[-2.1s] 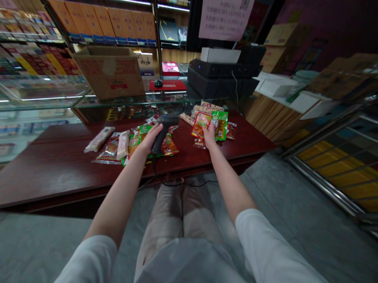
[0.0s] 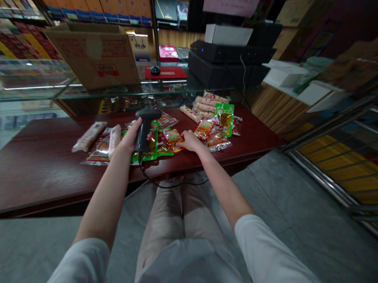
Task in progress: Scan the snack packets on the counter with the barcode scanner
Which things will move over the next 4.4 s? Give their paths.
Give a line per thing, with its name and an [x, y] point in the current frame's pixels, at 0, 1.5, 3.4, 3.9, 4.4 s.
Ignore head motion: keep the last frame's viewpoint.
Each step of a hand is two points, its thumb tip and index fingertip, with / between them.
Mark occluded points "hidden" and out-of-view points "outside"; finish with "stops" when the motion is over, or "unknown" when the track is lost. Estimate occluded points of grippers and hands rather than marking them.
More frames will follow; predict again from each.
black barcode scanner: [145, 126] [180, 131] [139, 124] [141, 124] [162, 125]
small red snack packet: [173, 139] [208, 123] [223, 122] stops
green snack packet: [151, 141] [151, 141] [167, 134] [178, 116] [186, 121]
left hand: [143, 117]/[153, 121] [187, 127]/[184, 128] [139, 115]/[147, 121] [141, 114]/[148, 120] [166, 116]/[170, 119]
right hand: [176, 144]/[180, 137] [211, 122]/[211, 114] [162, 138]/[172, 129] [185, 121]/[181, 120] [191, 117]/[188, 119]

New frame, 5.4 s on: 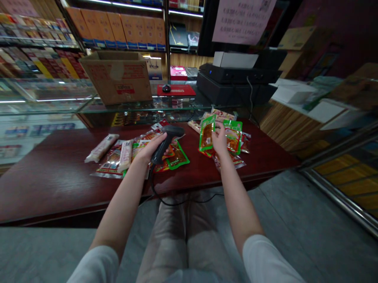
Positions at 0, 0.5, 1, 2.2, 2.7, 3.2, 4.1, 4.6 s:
black barcode scanner: [166, 141] [143, 132] [141, 134] [157, 141] [143, 137] [137, 140] [167, 132] [173, 138]
green snack packet: [208, 133] [204, 141] stops
clear snack packet with red top: [158, 127] [158, 127] [163, 124] [203, 117] stops
green snack packet: [177, 156] [177, 156] [177, 156] [177, 156] [177, 156] [189, 143] [209, 122] [219, 132]
left hand: [168, 133]/[172, 136] [145, 124]/[151, 128] [141, 125]/[147, 134] [161, 133]/[163, 136] [146, 129]/[147, 133] [142, 132]/[140, 135] [171, 125]/[174, 127] [178, 131]/[181, 134]
right hand: [213, 133]/[214, 124] [193, 133]/[196, 128] [180, 136]/[183, 132] [215, 133]/[220, 125] [196, 144]/[197, 138] unknown

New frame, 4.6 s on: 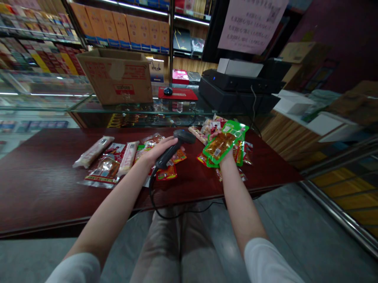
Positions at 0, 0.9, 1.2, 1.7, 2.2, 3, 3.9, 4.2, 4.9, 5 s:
black barcode scanner: [174, 146] [161, 142] [146, 138] [142, 135] [148, 137] [172, 149] [170, 148] [161, 141] [141, 132] [141, 130]
orange snack packet: [178, 155] [178, 155] [178, 155] [165, 151] [189, 137] [207, 139] [208, 142] [214, 142] [230, 142] [230, 142]
clear snack packet with red top: hidden hidden hidden [176, 152] [176, 152] [176, 152] [176, 152] [176, 152] [166, 146] [167, 146]
left hand: [180, 139]/[182, 141] [167, 134]/[170, 136] [149, 125]/[152, 130] [144, 123]/[148, 128] [151, 126]/[154, 130] [177, 143]/[178, 143] [176, 142]/[177, 144] [165, 133]/[167, 136] [139, 120]/[147, 123] [138, 120]/[147, 123]
right hand: [226, 130]/[217, 130] [228, 129]/[228, 129] [236, 134]/[232, 133] [166, 158]/[173, 148] [199, 135]/[198, 137] [211, 135]/[206, 134] [212, 131]/[206, 136] unknown

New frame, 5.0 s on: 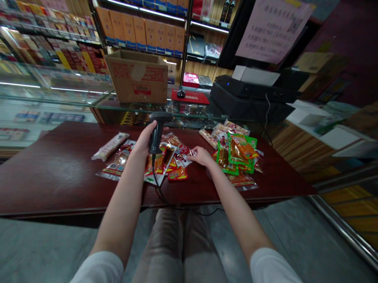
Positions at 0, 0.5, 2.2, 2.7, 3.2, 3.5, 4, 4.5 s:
black barcode scanner: [157, 130] [164, 135] [178, 147] [158, 138] [149, 133] [153, 135] [155, 135] [158, 135]
clear snack packet with red top: [180, 147] [220, 135] [223, 140] [222, 152] [222, 152] [233, 149] [223, 167] [223, 167]
white packet with dark snack: [181, 158] [181, 158] [181, 158] [181, 158] [181, 158] [181, 158] [181, 158] [187, 146]
left hand: [156, 120]/[163, 123] [165, 124]/[171, 127] [186, 141]/[186, 142] [164, 126]/[164, 131] [151, 119]/[155, 125] [157, 121]/[159, 126] [159, 122]/[162, 127] [161, 124]/[162, 129]
right hand: [186, 158]/[192, 153] [237, 139]/[241, 138] [242, 128]/[232, 127] [276, 140]/[280, 133] [187, 155]/[185, 151] [211, 149]/[204, 146] [198, 150]/[194, 145] [189, 156]/[192, 150]

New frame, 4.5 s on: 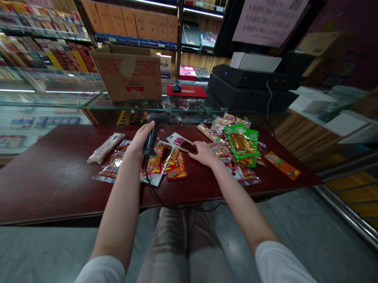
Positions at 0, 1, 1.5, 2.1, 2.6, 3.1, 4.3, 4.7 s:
black barcode scanner: [153, 133] [166, 136] [180, 141] [167, 135] [146, 141] [129, 146] [174, 130] [178, 137]
white packet with dark snack: [182, 144] [206, 133] [210, 132] [217, 129] [234, 135] [240, 139] stops
small red snack packet: [177, 171] [177, 171] [177, 171] [177, 171] [177, 171] [169, 164] [190, 138] [208, 132]
left hand: [156, 121]/[158, 126] [171, 127]/[171, 129] [185, 136]/[187, 136] [176, 134]/[172, 132] unknown
right hand: [189, 153]/[191, 147] [207, 136]/[210, 133] [209, 136]/[212, 127] [221, 134]/[231, 120] [241, 139]/[251, 133] [161, 173]/[165, 152] [201, 141]/[199, 142] [215, 131]/[215, 132]

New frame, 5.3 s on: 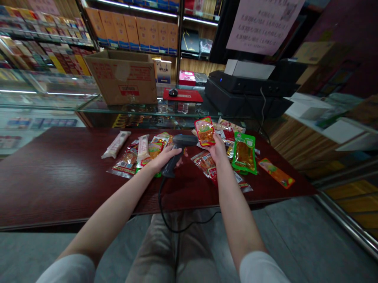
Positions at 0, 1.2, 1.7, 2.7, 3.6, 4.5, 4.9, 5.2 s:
black barcode scanner: [177, 152] [147, 136] [145, 136] [159, 143] [161, 143] [169, 148] [160, 142] [153, 139]
small red snack packet: [205, 132] [219, 144] [218, 145] [218, 145] [218, 145] [218, 145] hidden hidden
small red snack packet: [165, 165] [165, 165] [167, 140] [204, 122] [210, 130] [200, 130] [207, 133] [203, 133]
left hand: [184, 150]/[185, 153] [154, 130]/[153, 136] [149, 129]/[152, 133] [167, 139]/[166, 144] [169, 139]/[168, 145] [178, 144]/[174, 151] [169, 136]/[167, 142] [162, 133]/[158, 139]
right hand: [213, 133]/[212, 134] [202, 148]/[200, 146] [172, 142]/[177, 134] [204, 130]/[205, 122] [206, 127]/[199, 124] [195, 126]/[184, 128] [212, 130]/[209, 126] [208, 132]/[207, 126]

